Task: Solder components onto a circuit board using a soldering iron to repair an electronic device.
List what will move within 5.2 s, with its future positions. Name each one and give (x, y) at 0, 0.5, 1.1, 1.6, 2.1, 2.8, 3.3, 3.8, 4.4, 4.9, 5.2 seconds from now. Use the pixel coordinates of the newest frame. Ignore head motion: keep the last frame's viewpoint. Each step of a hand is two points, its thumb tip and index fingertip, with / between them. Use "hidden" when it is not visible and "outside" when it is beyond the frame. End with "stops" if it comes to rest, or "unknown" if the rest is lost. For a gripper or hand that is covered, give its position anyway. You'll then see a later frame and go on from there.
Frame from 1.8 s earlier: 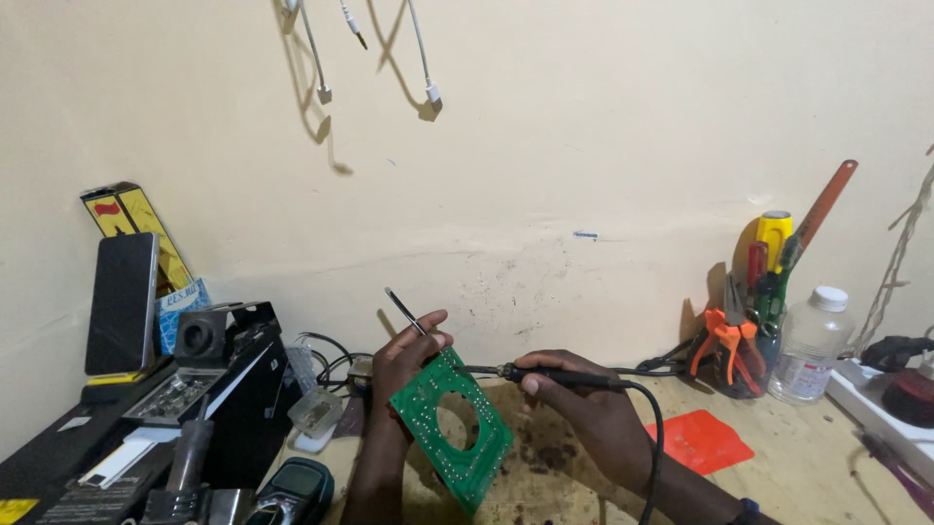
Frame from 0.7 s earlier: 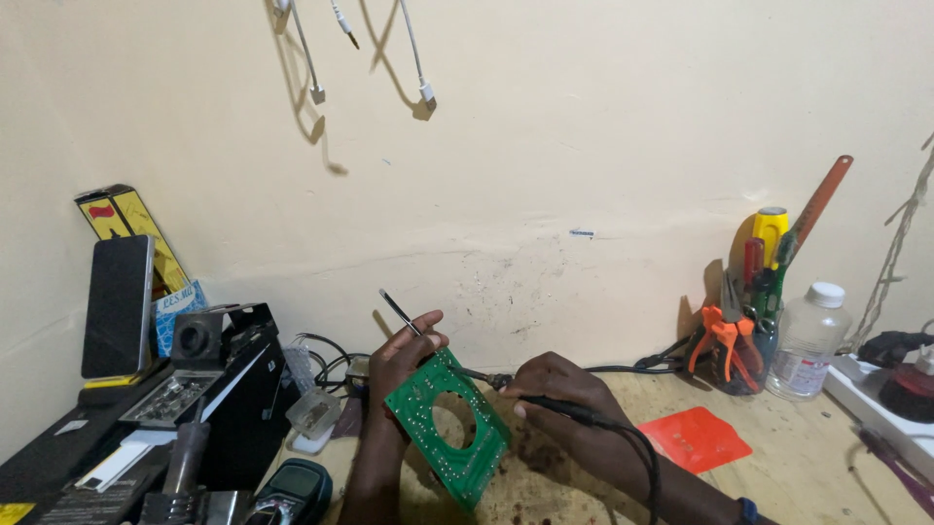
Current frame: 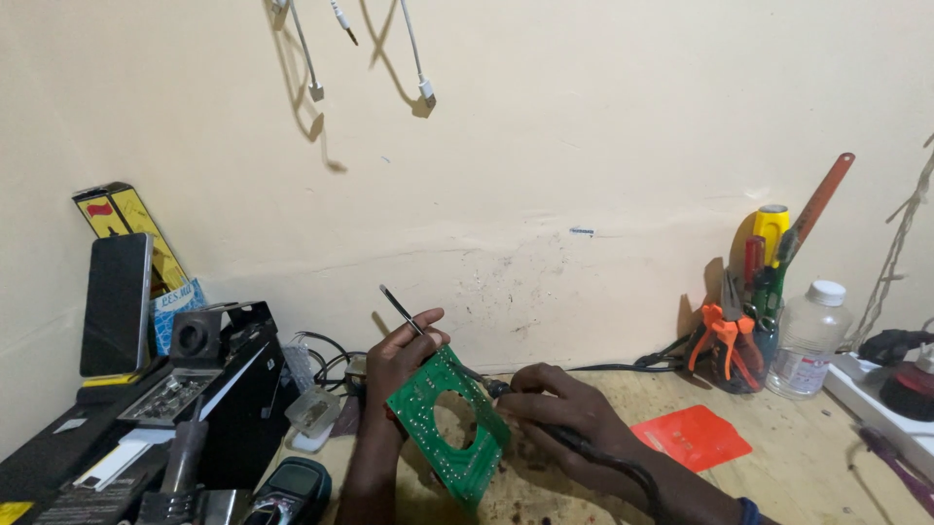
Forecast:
black soldering iron: (537, 419) (538, 408) (536, 410) (535, 411) (533, 416) (529, 424) (535, 412) (536, 410) (549, 397) (545, 407) (545, 412)
thin metal tweezers: (404, 312) (403, 315) (403, 315) (403, 313) (403, 315) (402, 316) (401, 316) (402, 317) (430, 328) stops
left hand: (435, 336)/(440, 314) (435, 337)/(440, 315) (434, 337)/(438, 314) (435, 338)/(439, 313) (435, 338)/(439, 315) (432, 339)/(439, 317) (434, 341)/(439, 318) (434, 341)/(440, 317) (447, 349)/(454, 335) (448, 350)/(456, 336) (450, 349)/(461, 340)
right hand: (526, 416)/(498, 409) (517, 411)/(495, 395) (516, 412)/(497, 397) (517, 414)/(498, 399) (519, 419)/(496, 404) (520, 424)/(494, 414) (518, 416)/(500, 399) (515, 413)/(496, 397) (527, 397)/(511, 381) (523, 410)/(509, 393) (520, 416)/(506, 399)

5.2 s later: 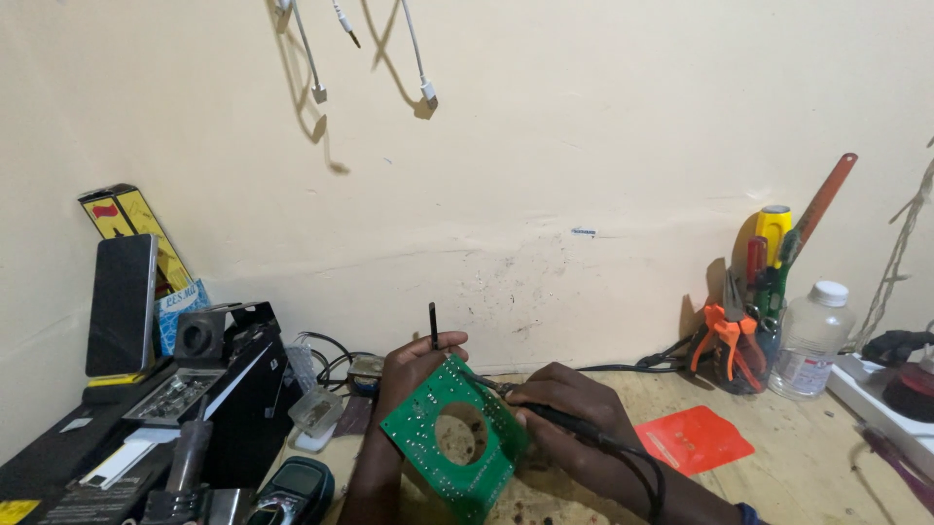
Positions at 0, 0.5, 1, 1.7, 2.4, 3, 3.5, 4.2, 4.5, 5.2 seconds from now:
green circuit board with round hole: (454, 436) (454, 437) (457, 436) (458, 436) (491, 443) (535, 441) (534, 442) (506, 438) stops
black soldering iron: (546, 411) (546, 415) (546, 415) (546, 394) (551, 359) (561, 360) (559, 358) (553, 360) stops
thin metal tweezers: (433, 328) (438, 326) (439, 324) (417, 319) (449, 331) (468, 328) (477, 327) (464, 325) (489, 352) (501, 351)
left hand: (452, 348)/(463, 340) (455, 345)/(465, 335) (454, 341)/(466, 332) (439, 325)/(442, 313) (463, 324)/(485, 333) (496, 341)/(494, 306) (508, 346)/(509, 327) (478, 345)/(495, 346) (506, 379)/(512, 371) (506, 371)/(514, 368)
right hand: (521, 416)/(507, 399) (521, 414)/(505, 400) (525, 416)/(510, 399) (526, 399)/(510, 373) (506, 418)/(525, 338) (521, 413)/(539, 341) (521, 410)/(538, 343) (519, 403)/(529, 347) stops

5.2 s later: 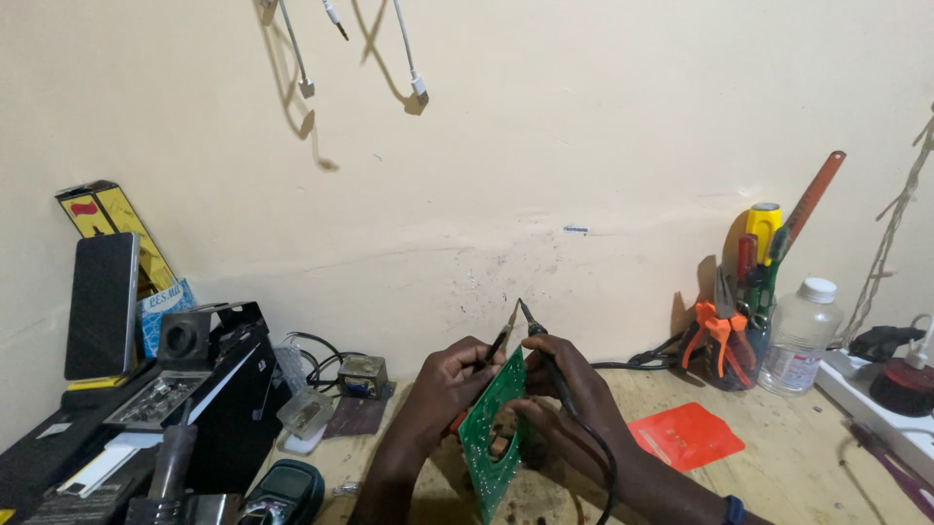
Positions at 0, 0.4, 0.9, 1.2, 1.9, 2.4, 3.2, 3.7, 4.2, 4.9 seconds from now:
green circuit board with round hole: (493, 433) (477, 412) stops
black soldering iron: (550, 362) (565, 362) (556, 378) (553, 383) (555, 386) (555, 388) (554, 384) (558, 384) (556, 392) (551, 398)
thin metal tweezers: (495, 347) (463, 326) (456, 326) (455, 326) (454, 326) (453, 326) (450, 329) (454, 341) stops
left hand: (500, 367)/(507, 364) (472, 357)/(478, 352) (448, 331)/(464, 348) (451, 338)/(463, 345) (453, 341)/(466, 343) (459, 349)/(471, 345) (460, 358)/(469, 347) (464, 353)/(476, 346) (463, 353)/(476, 346) (468, 359)/(478, 353)
right hand: (512, 396)/(521, 342) (553, 361)/(540, 362) (535, 372)/(531, 365) (534, 375)/(527, 369) (532, 380)/(523, 372) (530, 383)/(522, 375) (533, 381)/(524, 372) (538, 376)/(530, 373) (534, 386)/(526, 382) (531, 395)/(522, 386)

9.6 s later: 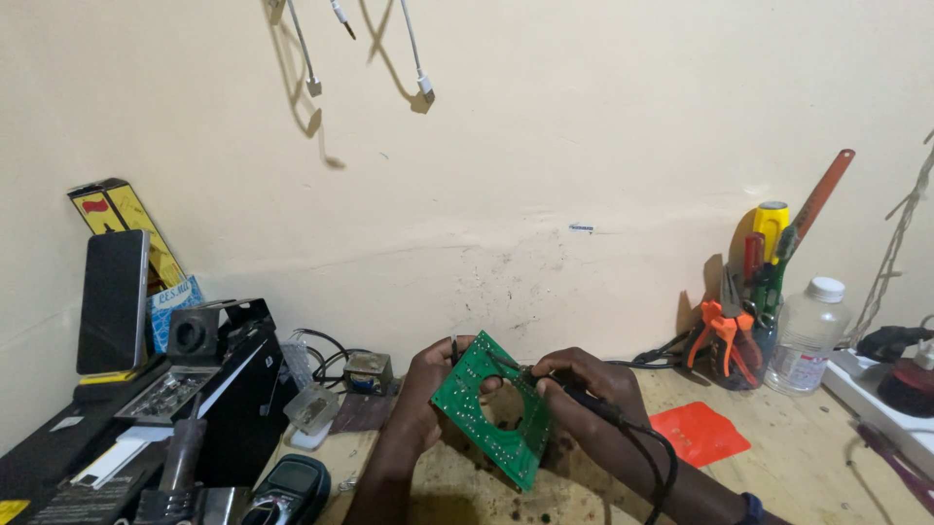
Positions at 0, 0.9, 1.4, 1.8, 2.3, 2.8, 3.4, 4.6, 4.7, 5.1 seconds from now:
green circuit board with round hole: (493, 408) (495, 408) (497, 406) (520, 411) (530, 413) (535, 415) (529, 420) (448, 412) stops
black soldering iron: (562, 386) (563, 386) (570, 374) (568, 353) (562, 349) (563, 347) (548, 359) (537, 364) (525, 371) (395, 388)
thin metal tweezers: (454, 353) (451, 353) (458, 351) (457, 373) hidden hidden hidden (348, 335) (363, 326) hidden
left hand: (481, 357)/(488, 345) (495, 374)/(477, 357) (496, 371)/(491, 350) (490, 362)/(494, 352) (503, 358)/(509, 350) (495, 361)/(501, 351) (481, 393)/(487, 391) (362, 318)/(371, 323) (382, 315)/(396, 322) (599, 360)/(601, 366)
right hand: (542, 380)/(532, 379) (544, 380)/(535, 379) (550, 368)/(543, 362) (551, 361)/(539, 343) (544, 371)/(534, 331) (536, 378)/(535, 330) (518, 424)/(518, 339) (519, 390)/(516, 347) (507, 384)/(503, 351) (401, 377)/(399, 368)

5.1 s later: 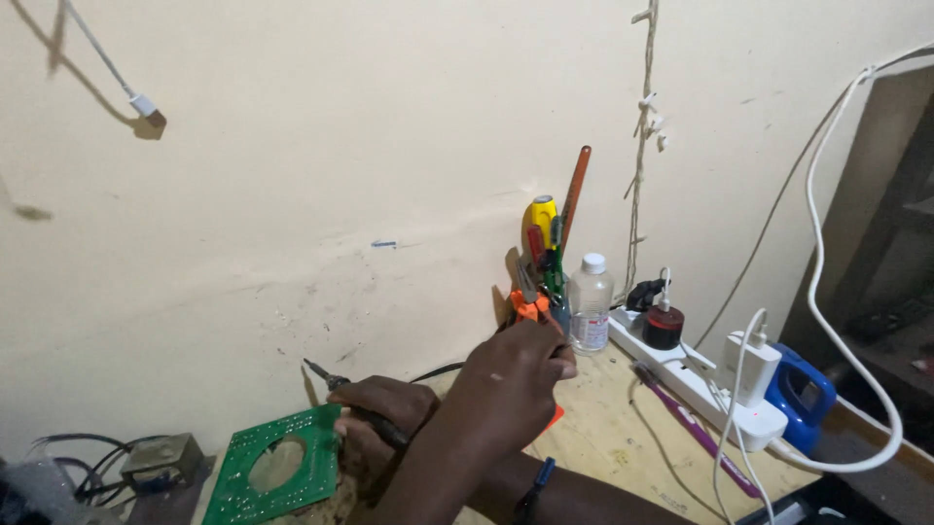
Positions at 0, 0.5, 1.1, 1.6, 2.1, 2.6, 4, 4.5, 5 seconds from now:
green circuit board with round hole: (276, 467) (276, 467) (276, 467) (399, 442) (404, 433) stops
black soldering iron: (362, 411) (403, 434) (529, 346) (538, 347) (535, 353) (514, 381) (506, 388) stops
left hand: (556, 369)/(558, 375) (415, 281)/(425, 266) (321, 398)/(333, 386) (362, 413)/(352, 435) (390, 364)/(393, 357) (420, 380)/(411, 360) (423, 368)/(408, 361) (422, 369)/(409, 362) (425, 367)/(413, 368)
right hand: (367, 400)/(364, 391) (381, 401)/(385, 415) (535, 316)/(506, 345) (528, 329)/(516, 347) (515, 350)/(512, 349) (489, 377)/(488, 375) (483, 389)/(481, 377) stops

